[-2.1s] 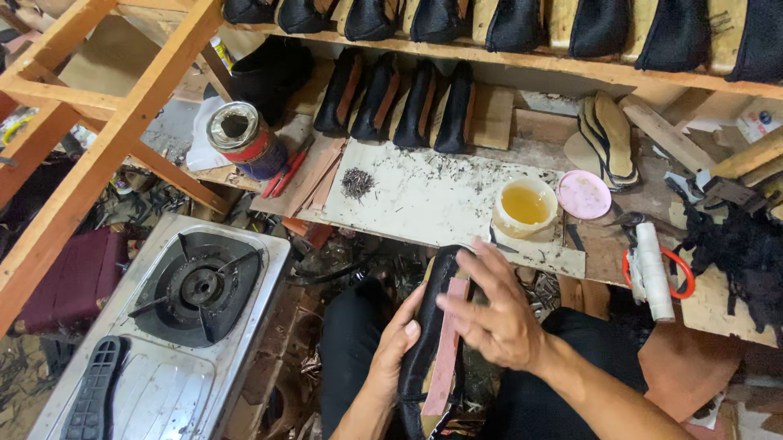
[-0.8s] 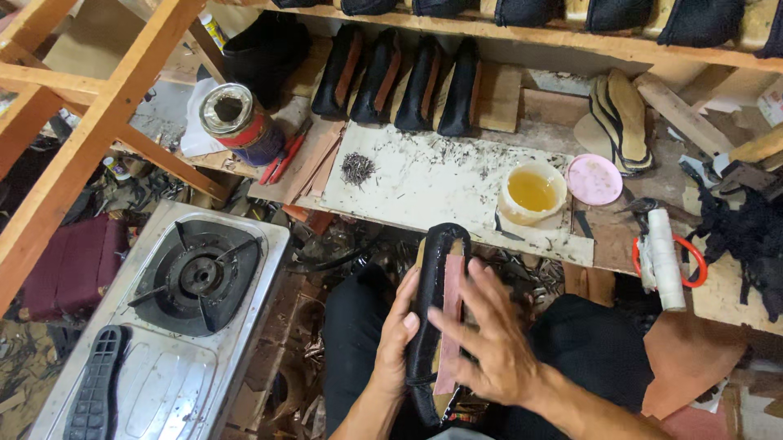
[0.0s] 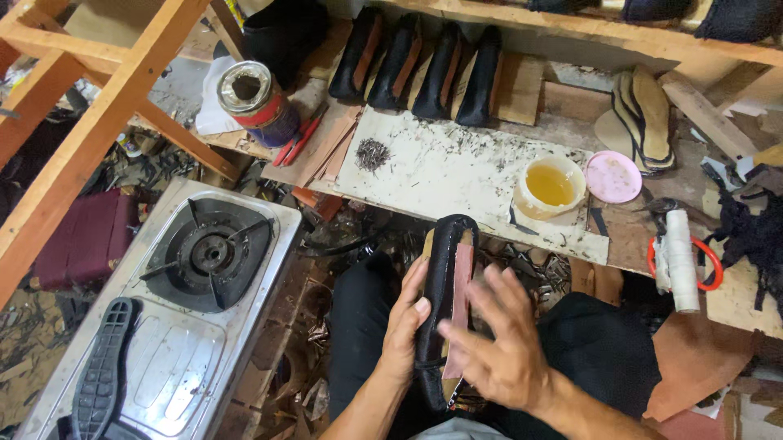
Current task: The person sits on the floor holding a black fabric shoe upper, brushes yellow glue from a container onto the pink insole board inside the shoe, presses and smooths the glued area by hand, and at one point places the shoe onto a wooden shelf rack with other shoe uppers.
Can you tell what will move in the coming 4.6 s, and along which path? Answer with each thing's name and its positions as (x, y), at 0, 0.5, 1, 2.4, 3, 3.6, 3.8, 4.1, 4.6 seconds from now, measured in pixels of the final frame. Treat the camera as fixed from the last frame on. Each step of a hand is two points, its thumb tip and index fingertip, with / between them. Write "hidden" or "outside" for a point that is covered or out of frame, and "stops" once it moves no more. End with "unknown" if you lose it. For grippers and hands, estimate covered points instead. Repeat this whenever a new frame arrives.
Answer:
black shoe upper on a wooden last with a pink insole strip: (448, 312) (427, 314) (435, 309) (454, 314) (442, 319) (440, 310) (443, 312) (450, 315) (449, 317)
left hand: (421, 303)/(431, 261) (394, 300)/(417, 265) (401, 298)/(416, 264) (430, 290)/(448, 264) (412, 297)/(436, 276) (415, 282)/(446, 262) (419, 286)/(452, 259) (426, 288)/(452, 264) (424, 288)/(453, 271)
right hand: (453, 348)/(442, 322) (506, 239)/(515, 217) (535, 210)/(539, 215) (453, 353)/(442, 328) (527, 205)/(547, 177) (457, 356)/(442, 330) (446, 361)/(428, 331) (451, 341)/(436, 320) (447, 364)/(431, 343)

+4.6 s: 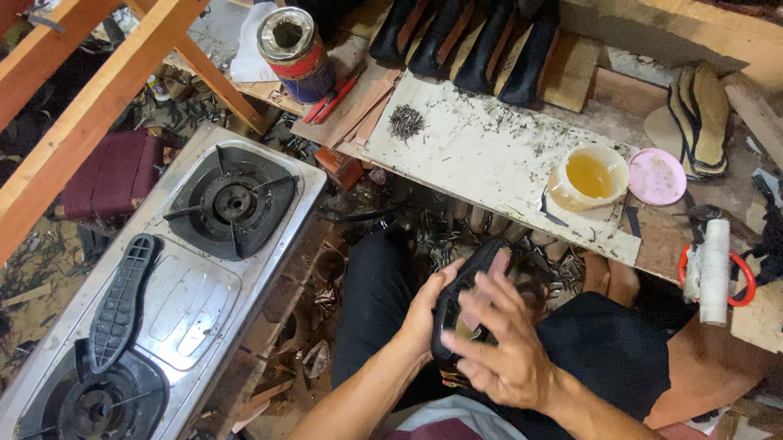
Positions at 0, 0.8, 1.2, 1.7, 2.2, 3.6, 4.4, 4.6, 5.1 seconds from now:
black shoe upper on a wooden last with a pink insole strip: (465, 303) (463, 322) (468, 312) (469, 296) (474, 296) (388, 283) (455, 300) (443, 291) (419, 290)
left hand: (444, 270)/(475, 257) (450, 274)/(474, 289) (449, 272)/(482, 281) (450, 275)/(458, 245) (449, 290)/(463, 248) (352, 254)/(392, 248) (430, 264)/(465, 264) (417, 246)/(456, 249) (395, 262)/(418, 245)
right hand: (461, 348)/(448, 326) (452, 360)/(442, 339) (457, 371)/(447, 352) (468, 350)/(456, 329) (475, 340)/(465, 315) (560, 205)/(582, 179) (489, 296)/(474, 256) (465, 332)/(455, 303) (567, 194)/(587, 179)

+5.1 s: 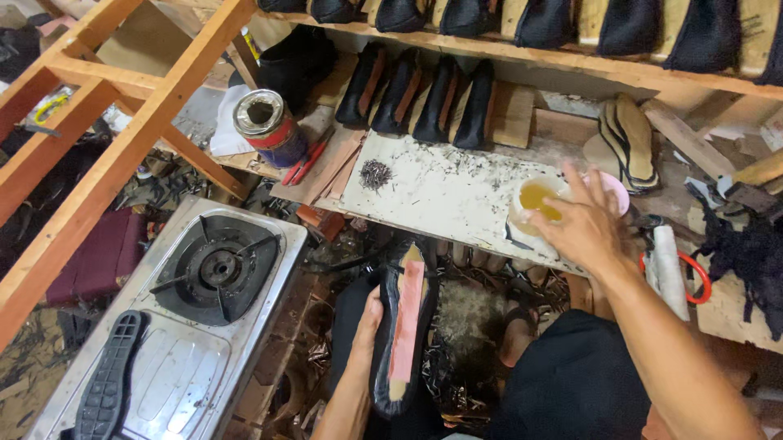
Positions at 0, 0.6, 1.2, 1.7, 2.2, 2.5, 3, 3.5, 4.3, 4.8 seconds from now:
black shoe upper on a wooden last with a pink insole strip: (403, 326) (434, 319) (449, 342) (446, 338) (442, 316) (439, 316) (441, 313) (439, 314) stops
left hand: (376, 303)/(397, 284) (410, 293)/(425, 266) (438, 331)/(440, 287) (438, 313)/(445, 280) (426, 288)/(432, 262) (426, 292)/(423, 261) (428, 288)/(423, 259) (427, 289)/(421, 260) (413, 292)/(426, 265) (415, 290)/(428, 265)
right hand: (523, 219)/(539, 203) (452, 395)/(432, 374) (494, 283)/(487, 257) (469, 314)/(462, 294) (454, 355)/(444, 321) (460, 352)/(449, 320) (446, 380)/(437, 351) (447, 383)/(440, 358) (512, 245)/(524, 229) (516, 223)/(538, 180)

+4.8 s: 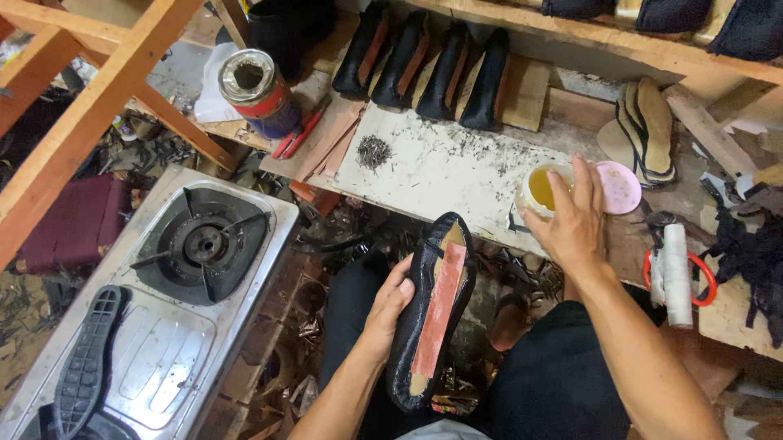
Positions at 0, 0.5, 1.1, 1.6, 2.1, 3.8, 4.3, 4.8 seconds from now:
black shoe upper on a wooden last with a pink insole strip: (432, 312) (436, 320) (432, 300) (429, 319) (461, 317) outside stops
left hand: (410, 283)/(425, 255) (415, 293)/(433, 260) (413, 270)/(424, 247) (413, 286)/(438, 268) (383, 311)/(424, 302) outside outside outside
right hand: (520, 214)/(549, 169) (521, 252)/(506, 240) (452, 369)/(426, 338) (490, 319)/(492, 273) (528, 291)/(533, 239) unknown

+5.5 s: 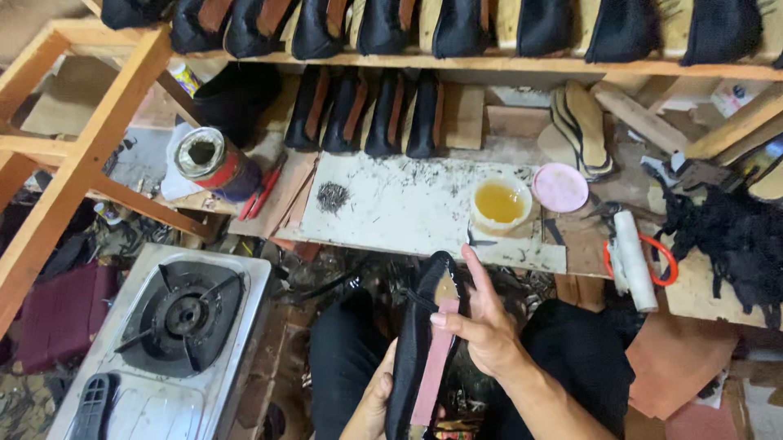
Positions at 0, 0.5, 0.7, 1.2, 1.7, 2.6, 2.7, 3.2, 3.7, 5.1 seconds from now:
black shoe upper on a wooden last with a pink insole strip: (425, 348) (423, 362) (408, 371) (380, 369) (415, 372) (393, 361) (393, 362) (418, 366) (421, 366) (414, 372)
left hand: (381, 377)/(416, 334) (390, 384)/(417, 340) (377, 375)/(408, 336) (344, 345)/(377, 330) (391, 368)/(414, 342) (362, 341)/(374, 308) (366, 342)/(376, 309) (394, 360)/(406, 305) (402, 366)/(417, 307) (397, 374)/(405, 310)
right hand: (440, 321)/(460, 247) (447, 330)/(454, 265) (431, 326)/(435, 272) (483, 238)/(502, 211) (449, 323)/(432, 304) (475, 229)/(488, 204) (477, 234)/(497, 194) (460, 314)/(444, 298) (447, 321)/(427, 290) (445, 314)/(431, 290)

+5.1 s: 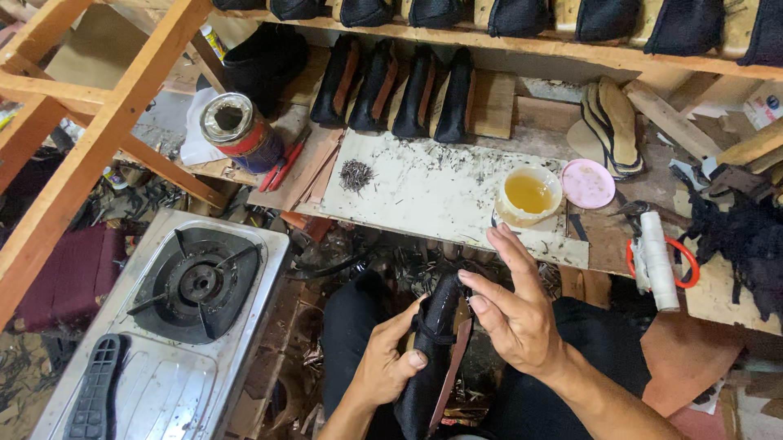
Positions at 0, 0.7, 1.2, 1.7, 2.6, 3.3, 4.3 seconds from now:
black shoe upper on a wooden last with a pink insole strip: (434, 357) (433, 352) (428, 347) (391, 343) (439, 349) stops
left hand: (423, 356)/(428, 296) (426, 342)/(427, 292) (416, 319)/(421, 285) (362, 316)/(383, 307) (421, 344)/(429, 301) stops
right hand: (475, 301)/(462, 276) (462, 301)/(454, 280) (440, 323)/(428, 302) (500, 222)/(516, 192) (461, 323)/(446, 289) (459, 337)/(441, 321) (460, 335)/(447, 316)

